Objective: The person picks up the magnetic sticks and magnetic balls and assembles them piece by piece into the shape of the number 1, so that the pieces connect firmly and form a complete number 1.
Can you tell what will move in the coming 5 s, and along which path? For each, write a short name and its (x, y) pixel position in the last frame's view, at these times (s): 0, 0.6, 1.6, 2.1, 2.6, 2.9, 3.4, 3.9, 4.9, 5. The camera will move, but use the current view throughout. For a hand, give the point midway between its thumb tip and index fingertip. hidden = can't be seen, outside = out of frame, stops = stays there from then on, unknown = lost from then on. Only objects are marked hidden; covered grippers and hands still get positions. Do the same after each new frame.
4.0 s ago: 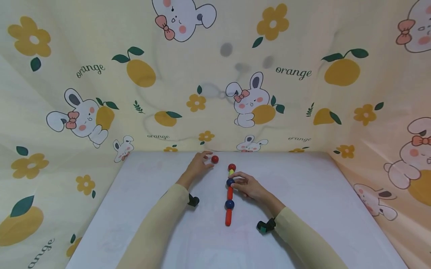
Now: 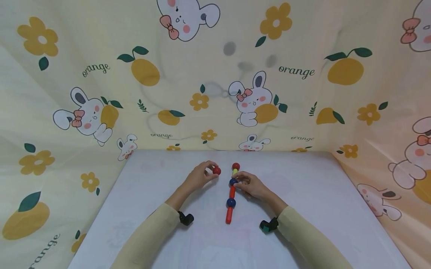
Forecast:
red magnetic ball: (217, 171) (216, 178) (214, 194) (213, 201) (212, 208) (212, 212) (214, 217) (216, 221) (218, 223) (219, 224)
left hand: (222, 171) (221, 179) (219, 195) (218, 201) (218, 208) (218, 212) (220, 218) (222, 221) stops
right hand: (237, 181) (238, 181) (241, 186) (239, 196) (235, 206) (234, 209) (232, 212) stops

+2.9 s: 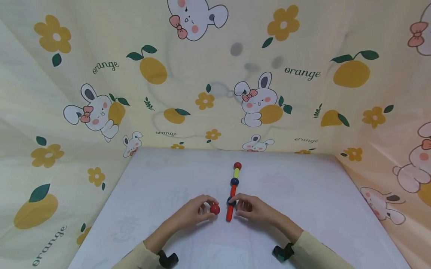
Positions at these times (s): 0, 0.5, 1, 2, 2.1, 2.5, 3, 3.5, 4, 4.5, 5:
red magnetic ball: (215, 210) (216, 215) (218, 219) (220, 222) (221, 222) (223, 224) stops
left hand: (220, 210) (222, 216) (224, 220) (225, 222) (225, 223) (227, 225) stops

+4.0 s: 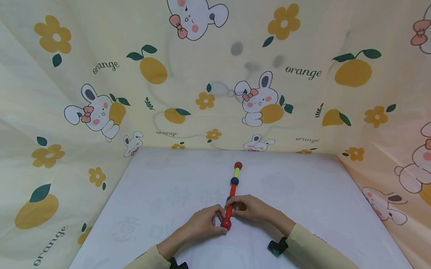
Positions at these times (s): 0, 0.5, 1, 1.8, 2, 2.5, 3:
right hand: (232, 210) (232, 209) (235, 199) (240, 187) (239, 189) (240, 192) (239, 194)

